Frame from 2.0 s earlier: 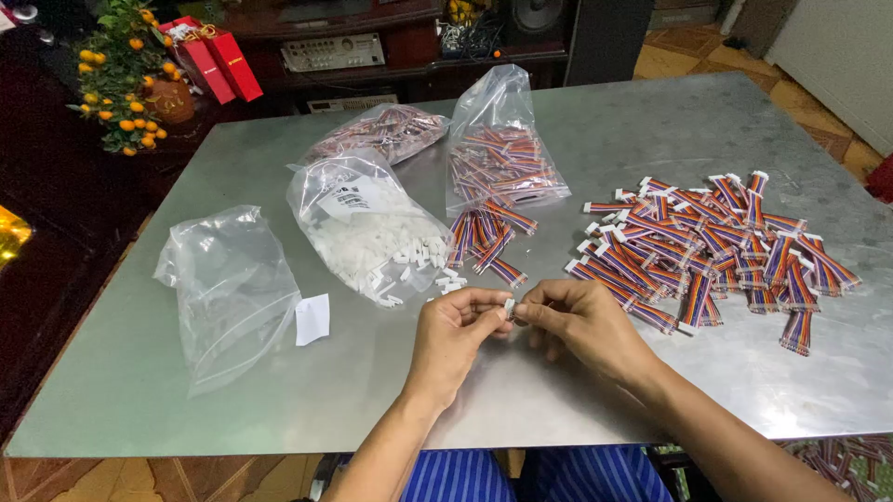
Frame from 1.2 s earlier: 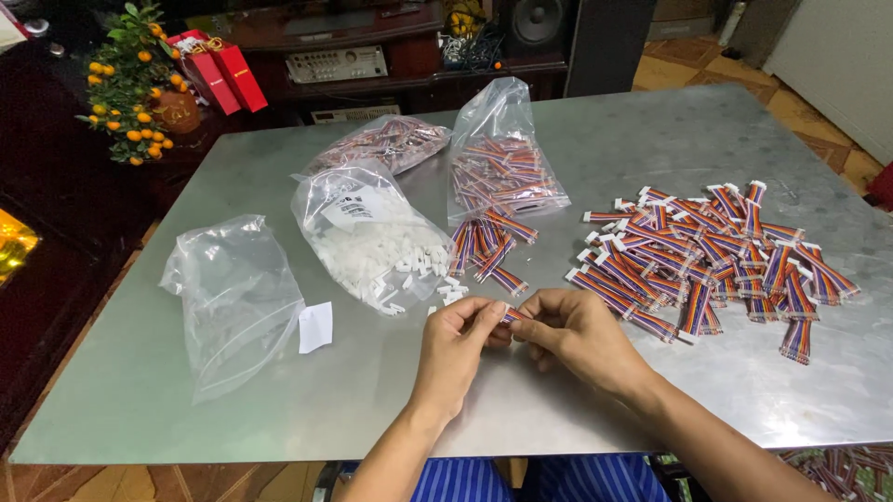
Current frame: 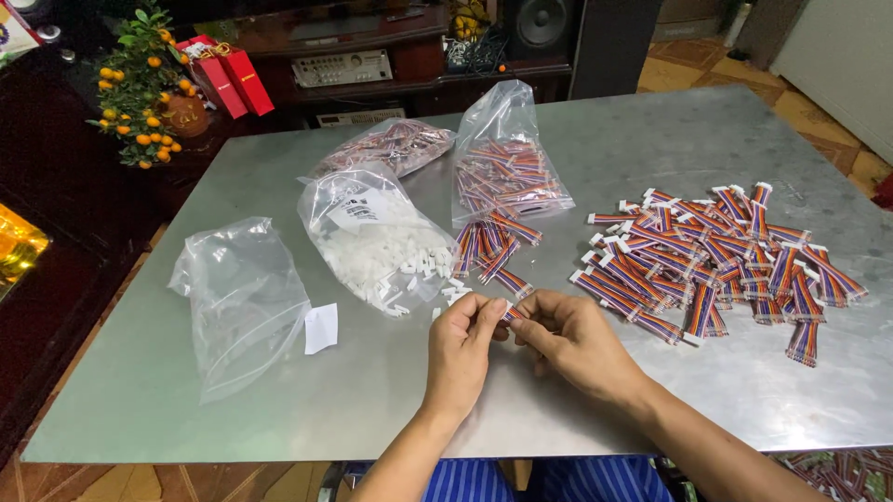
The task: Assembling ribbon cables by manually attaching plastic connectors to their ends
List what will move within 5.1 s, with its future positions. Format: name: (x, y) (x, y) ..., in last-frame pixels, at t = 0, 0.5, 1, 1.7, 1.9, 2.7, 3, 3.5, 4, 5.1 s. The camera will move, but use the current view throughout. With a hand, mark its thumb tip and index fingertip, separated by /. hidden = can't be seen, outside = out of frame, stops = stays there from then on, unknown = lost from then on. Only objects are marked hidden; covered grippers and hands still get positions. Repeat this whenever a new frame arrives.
multicolored ribbon cable: (511, 282) (511, 282) (511, 282) (512, 278) (525, 234) (534, 290) (543, 314) (534, 361) (528, 300) (532, 296)
multicolored ribbon cable: (498, 261) (498, 261) (498, 261) (498, 261) (514, 239) (552, 247) stops
left hand: (500, 302)/(502, 328) (500, 301)/(499, 330) (500, 302)/(505, 326) (489, 299)/(490, 296) (486, 299)/(486, 294) (522, 327)/(525, 334) (535, 340)/(540, 351) (524, 322)/(521, 326) (460, 274)/(461, 270) (511, 315)/(500, 296)
right hand: (510, 321)/(513, 334) (512, 324)/(518, 335) (522, 316)/(524, 330) (516, 288)/(532, 289) (527, 216)/(528, 225) (522, 314)/(523, 324) (537, 297)/(548, 310) (511, 335)/(536, 352) (523, 303)/(522, 314) (531, 299)/(530, 308)

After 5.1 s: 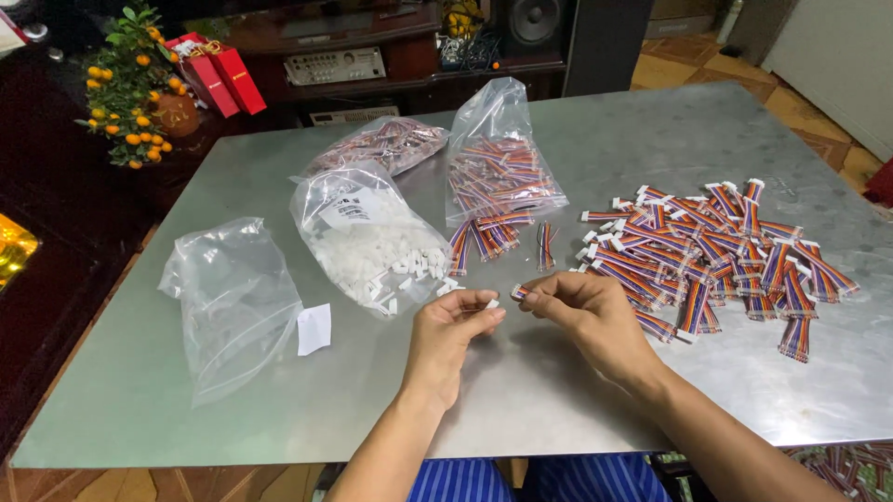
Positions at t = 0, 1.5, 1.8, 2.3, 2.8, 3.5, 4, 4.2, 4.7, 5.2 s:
multicolored ribbon cable: (525, 296) (516, 308) (518, 310) (519, 311) (523, 311) (523, 316) (521, 314) (514, 313) (517, 316) (524, 315)
small white plastic connector: (493, 304) (506, 304) (509, 308) stops
left hand: (505, 314)/(494, 295) (501, 301)/(508, 288) (504, 303)/(510, 291) stops
right hand: (525, 299)/(523, 307) (525, 309)/(521, 320) (520, 307)/(521, 324) (523, 308)/(522, 324) (526, 311)/(527, 324) (530, 318)/(532, 328) (526, 324)/(528, 330) (524, 316)/(513, 320) (517, 316)/(519, 327) (517, 328)/(523, 331)

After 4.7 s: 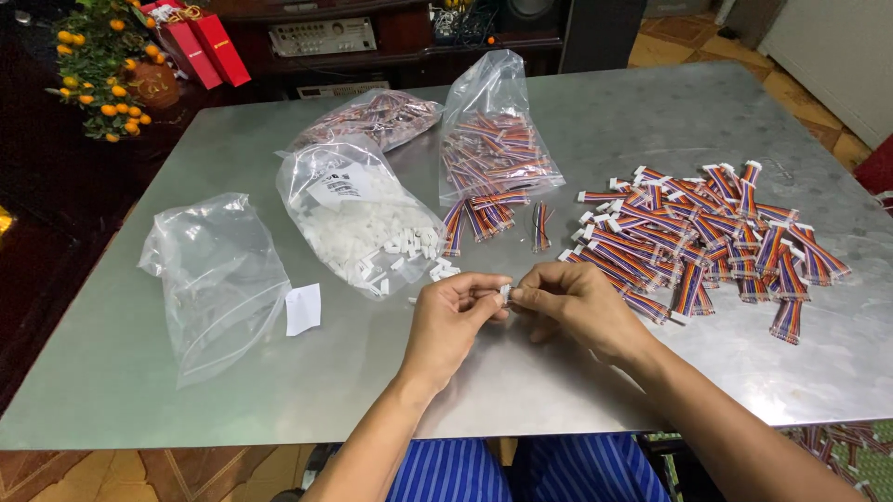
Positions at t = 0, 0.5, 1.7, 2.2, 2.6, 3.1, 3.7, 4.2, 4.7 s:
multicolored ribbon cable: (513, 296) (521, 295) (510, 297) (509, 297) (552, 266) (674, 234) stops
multicolored ribbon cable: (541, 227) (541, 227) (541, 227) (541, 227) (541, 227) (542, 220) (526, 264) (527, 270) (534, 278)
small white plastic connector: (505, 291) (503, 293) (502, 289) (503, 288) (534, 259) (639, 234) stops
left hand: (503, 299)/(509, 278) (500, 298)/(507, 277) (495, 281)/(505, 300) (496, 282)/(503, 305) (493, 280)/(505, 280) (503, 290)/(508, 294) (522, 306)/(518, 327) (519, 309)/(521, 322) (525, 312)/(528, 326)
right hand: (512, 297)/(513, 308) (511, 308)/(517, 312) (507, 298)/(504, 307) (507, 304)/(507, 313) (551, 270)/(535, 272) (539, 240)/(545, 223) (522, 291)/(529, 304) (518, 296)/(523, 303) (523, 283)/(537, 301)

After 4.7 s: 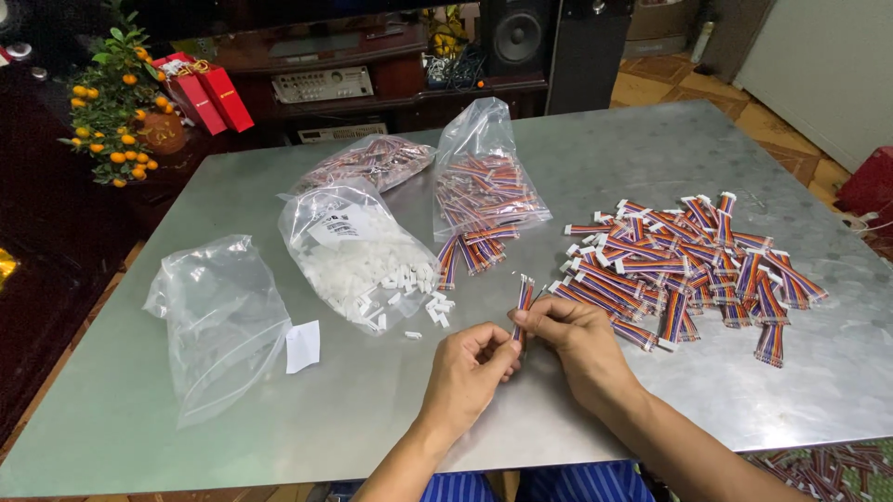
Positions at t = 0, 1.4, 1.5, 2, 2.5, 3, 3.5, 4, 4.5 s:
multicolored ribbon cable: (522, 311) (523, 364) (528, 367) (508, 326) (515, 311) (515, 310) (515, 319) (517, 323) (529, 336)
small white plastic connector: hidden hidden hidden hidden (442, 319) (494, 307) (500, 311) (504, 318) (512, 325)
left hand: (516, 344)/(520, 358) (513, 327)/(514, 330) (516, 329)/(516, 332) (507, 320)/(502, 326) (435, 326)/(436, 323) (491, 308)/(493, 297) (493, 310)/(500, 298) (497, 313)/(504, 301) (508, 329)/(512, 311)
right hand: (514, 315)/(527, 333) (506, 336)/(521, 352) (507, 336)/(527, 354) (506, 321)/(512, 346) (509, 312)/(513, 322) (518, 311)/(515, 320) (514, 320)/(511, 326) (522, 322)/(518, 331) (522, 334)/(525, 343)

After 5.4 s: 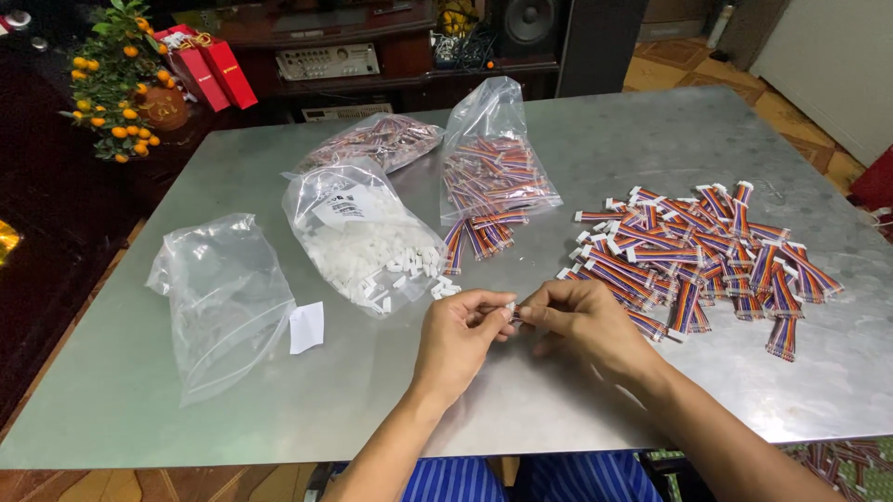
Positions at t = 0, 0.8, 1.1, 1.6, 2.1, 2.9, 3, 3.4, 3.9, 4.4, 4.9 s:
multicolored ribbon cable: (520, 318) (526, 312) (525, 313) (513, 314) (523, 323) (509, 313) (508, 314) (590, 246) hidden hidden hidden
multicolored ribbon cable: (498, 218) (498, 218) (498, 218) (498, 218) (498, 218) (498, 218) (498, 218) (498, 218) (502, 220) (523, 252) (520, 277)
small white plastic connector: (511, 310) (510, 309) (510, 310) (506, 307) (509, 309) (499, 306) (499, 308) (581, 236) hidden hidden hidden
left hand: (507, 313)/(515, 298) (506, 310)/(514, 295) (506, 310)/(512, 297) (502, 297)/(510, 308) (506, 299)/(508, 329) (496, 296)/(489, 323) (497, 297)/(488, 325) (457, 279)/(471, 286) (477, 286)/(480, 297) (508, 293)/(512, 302) (516, 315)/(514, 323)
right hand: (520, 313)/(519, 322) (519, 320)/(526, 327) (518, 322)/(525, 330) (512, 313)/(514, 320) (516, 311)/(519, 327) (509, 314)/(518, 334) (509, 315)/(521, 337) (582, 253)/(586, 255) (506, 235)/(509, 218) (519, 277)/(531, 287) (518, 307)/(515, 308)

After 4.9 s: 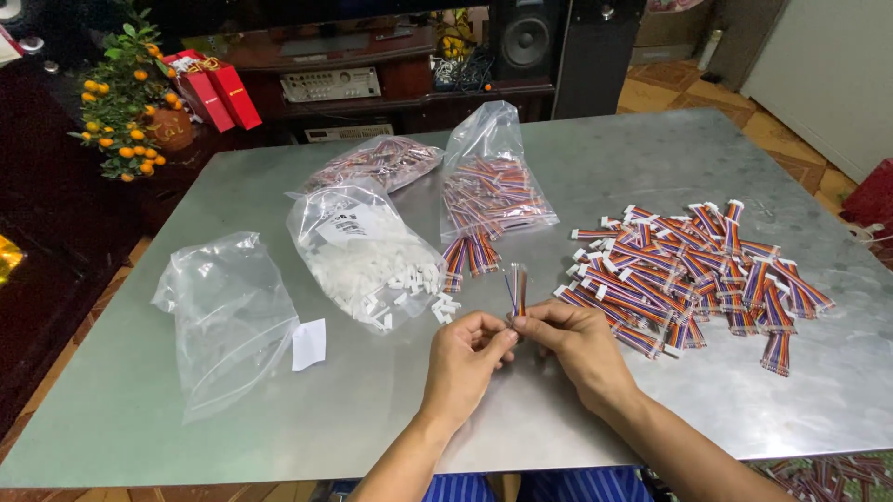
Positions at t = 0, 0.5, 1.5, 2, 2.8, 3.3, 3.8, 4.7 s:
multicolored ribbon cable: (518, 296) (525, 304) (523, 363) (508, 332) (526, 308) (524, 312) (514, 320) (520, 327)
small white plastic connector: hidden hidden hidden hidden (453, 322) (479, 306) (499, 311) (509, 322)
left hand: (515, 333)/(512, 341) (520, 336)/(521, 347) (512, 328)/(508, 332) (500, 317)/(492, 330) (463, 331)/(449, 323) (485, 312)/(480, 298) (493, 311)/(498, 301) (504, 317)/(508, 308)
right hand: (516, 325)/(514, 326) (517, 319)/(520, 328) (504, 338)/(520, 356) (505, 329)/(504, 348) (521, 313)/(521, 319) (522, 314)/(524, 321) (518, 324)/(516, 331) (523, 324)/(521, 339)

